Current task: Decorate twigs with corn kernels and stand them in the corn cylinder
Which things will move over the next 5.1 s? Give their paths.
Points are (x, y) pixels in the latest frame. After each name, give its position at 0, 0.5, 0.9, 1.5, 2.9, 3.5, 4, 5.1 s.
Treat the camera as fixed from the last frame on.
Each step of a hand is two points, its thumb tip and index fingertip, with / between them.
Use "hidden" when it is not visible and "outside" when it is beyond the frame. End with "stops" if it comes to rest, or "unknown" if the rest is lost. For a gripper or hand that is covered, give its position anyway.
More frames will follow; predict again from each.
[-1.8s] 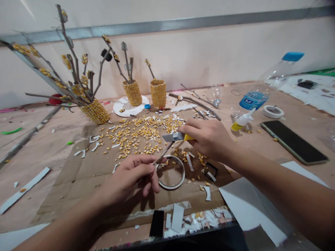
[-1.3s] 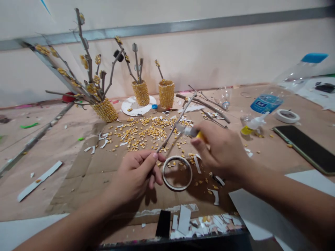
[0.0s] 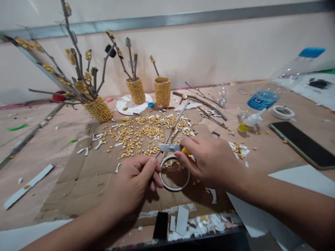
thin bare twig: (167, 142) (168, 145) (169, 145) (167, 145) (182, 156) (166, 181) (162, 145) (167, 146)
yellow utility knife: (185, 151) (191, 140) (190, 140) (190, 143) (200, 139) (194, 160) (195, 149) (186, 147)
left hand: (159, 157)/(161, 173) (159, 160)/(158, 182) (163, 161)/(153, 184) (168, 160)/(165, 166) (178, 171)/(179, 179) (173, 182)/(178, 170) (163, 165)/(163, 166) (169, 154)/(163, 167)
right hand: (177, 151)/(185, 150) (182, 141)/(190, 142) (181, 140)/(187, 138) (181, 144)/(186, 138) (181, 142)/(184, 149) (176, 167)/(173, 164) (190, 146)/(184, 146) (170, 148)/(188, 144)

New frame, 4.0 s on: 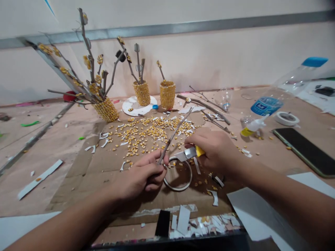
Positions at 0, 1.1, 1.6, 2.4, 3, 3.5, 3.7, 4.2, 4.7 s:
thin bare twig: (167, 146) (171, 146) (167, 138) (177, 151) (174, 147) (169, 147) (171, 148) (171, 148) (171, 145)
yellow utility knife: (198, 151) (189, 148) (212, 117) (199, 144) (209, 123) (203, 135) (198, 138) (198, 136) (220, 105)
left hand: (168, 164)/(167, 166) (174, 154)/(167, 166) (171, 145)/(164, 158) (175, 162)/(176, 172) (167, 154)/(172, 168) (165, 155)/(167, 163) (167, 157)/(169, 166) (167, 158)/(167, 169) (167, 154)/(167, 165)
right hand: (193, 148)/(188, 148) (174, 148)/(191, 146) (206, 108)/(210, 119) (178, 149)/(182, 154) (199, 124)/(200, 120) (191, 129)/(201, 139) (186, 135)/(195, 143) (183, 134)/(196, 137) (213, 95)/(219, 113)

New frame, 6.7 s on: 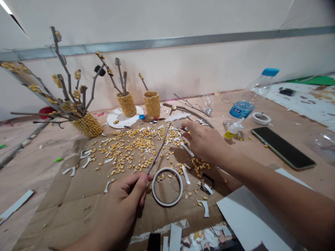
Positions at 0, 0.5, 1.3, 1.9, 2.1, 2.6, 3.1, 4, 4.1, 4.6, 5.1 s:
thin bare twig: (153, 164) (165, 176) (156, 171) (156, 178) (154, 175) (150, 175) (141, 201) (119, 173) (120, 170) (140, 203) (127, 210)
yellow utility knife: (192, 135) (197, 141) (189, 145) (181, 160) (181, 155) (178, 152) (181, 154) (187, 157) (186, 158) (198, 142) (198, 143)
left hand: (148, 173)/(152, 180) (160, 190)/(163, 199) (158, 172)/(163, 181) (158, 185)/(162, 201) (157, 180)/(157, 199) (155, 173)/(152, 193) (156, 171)/(160, 185) (136, 172)/(136, 159) (124, 165)/(129, 162) (122, 152)/(124, 179) (139, 167)/(136, 181)
right hand: (185, 133)/(182, 128) (177, 139)/(180, 140) (174, 145)/(182, 154) (166, 159)/(178, 163) (166, 155)/(181, 157) (164, 152)/(178, 158) (166, 153)/(175, 156) (181, 153)/(172, 152) (180, 157)/(173, 156) (183, 137)/(188, 136) (164, 210)/(169, 197)

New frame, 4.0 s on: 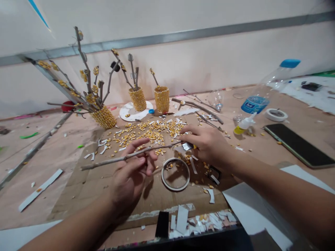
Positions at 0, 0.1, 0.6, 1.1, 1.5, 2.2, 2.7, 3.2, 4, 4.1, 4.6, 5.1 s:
thin bare twig: (135, 154) (136, 151) (152, 181) (142, 184) (133, 191) (136, 190) (143, 188) (142, 185) (144, 188) (144, 189) (144, 188) (143, 193)
yellow utility knife: (194, 146) (194, 148) (206, 134) stops
thin white tape roll: (175, 174) (175, 174) (175, 174) (174, 174) (177, 158) (180, 150) (180, 150) (180, 151) (179, 153) (179, 154) (181, 156) (184, 158)
left hand: (149, 154)/(149, 144) (140, 147)/(143, 146) (136, 138)/(139, 161) (152, 151)/(149, 163) (156, 160)/(151, 159) (165, 163)/(163, 162) (163, 162)/(165, 160) (166, 160)/(165, 159) (171, 163)/(169, 164) (170, 163)/(168, 165) (172, 165)/(165, 172) (158, 154)/(165, 162)
right hand: (189, 143)/(180, 142) (187, 147)/(181, 147) (191, 130)/(196, 129) (171, 192)/(176, 182) (182, 166)/(185, 168) (170, 167)/(170, 165) (170, 165)/(170, 164) (172, 165)/(172, 164) (174, 165)/(169, 165) (173, 166)/(169, 168) (177, 166)/(172, 167) (176, 158)/(173, 157)

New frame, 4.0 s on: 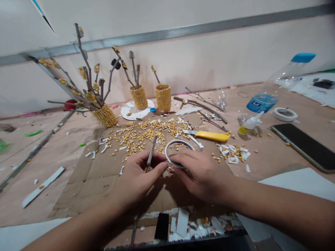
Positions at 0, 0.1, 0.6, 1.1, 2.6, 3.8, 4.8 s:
thin bare twig: (142, 190) (143, 190) (142, 190) (141, 195) (171, 201) (167, 202) (152, 198)
thin white tape roll: (180, 153) (180, 155) (181, 157) (183, 159) (179, 167) hidden (172, 161)
left hand: (171, 163)/(169, 164) (170, 163)/(168, 165) (172, 166)/(164, 173) (157, 154)/(165, 162) (170, 163)/(168, 180) (172, 170)/(167, 168) (172, 165)/(167, 162)
right hand: (174, 166)/(169, 166) (173, 167)/(169, 168) (177, 167)/(172, 168) (176, 158)/(173, 157) (174, 168)/(168, 162) (177, 174)/(168, 171) (176, 175)/(166, 167)

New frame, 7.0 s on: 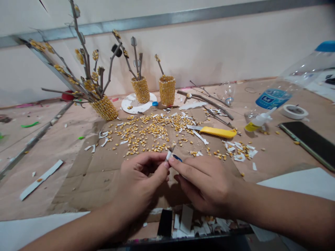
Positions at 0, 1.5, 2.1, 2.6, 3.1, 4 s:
thin bare twig: (154, 190) (152, 183) (156, 184) (157, 186) (153, 195) (142, 188)
thin white tape roll: (180, 161) hidden (189, 166) (189, 162) (186, 154) (177, 158)
left hand: (170, 163)/(172, 160) (172, 154)/(168, 160) (177, 162)/(173, 169) (180, 154)/(169, 169) (183, 149)/(167, 165) (164, 141)/(151, 154)
right hand: (180, 176)/(168, 163) (179, 173)/(168, 168) (173, 165)/(176, 167) (179, 167)/(200, 167) (177, 166)/(195, 176) (180, 170)/(180, 178)

